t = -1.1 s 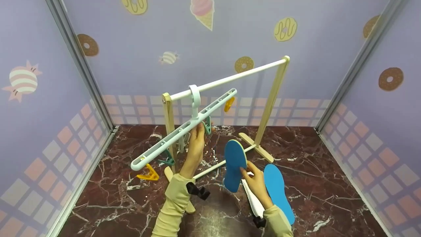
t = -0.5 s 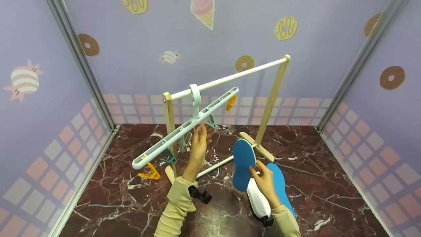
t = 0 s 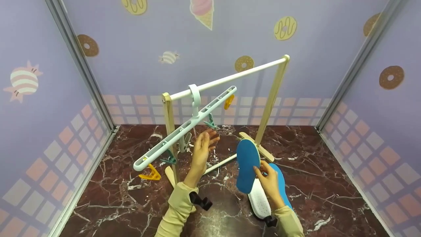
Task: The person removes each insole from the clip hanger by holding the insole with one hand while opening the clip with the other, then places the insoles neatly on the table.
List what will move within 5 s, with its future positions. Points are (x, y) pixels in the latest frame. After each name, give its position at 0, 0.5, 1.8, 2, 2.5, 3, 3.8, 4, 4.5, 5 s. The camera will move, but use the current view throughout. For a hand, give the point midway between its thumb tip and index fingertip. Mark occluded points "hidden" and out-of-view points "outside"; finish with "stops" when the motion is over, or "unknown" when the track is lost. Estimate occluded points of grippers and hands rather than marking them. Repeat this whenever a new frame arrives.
blue insole: (248, 165) (252, 166) (265, 169) (267, 170) (273, 171) (277, 175) (280, 181) (280, 184) (279, 187) (280, 190)
left hand: (207, 129) (210, 139) (217, 154) (217, 154) (217, 155) (218, 156) stops
right hand: (251, 162) (256, 162) (268, 159) (270, 160) (275, 162) (281, 162) (284, 163) (283, 164) (280, 167) (280, 170)

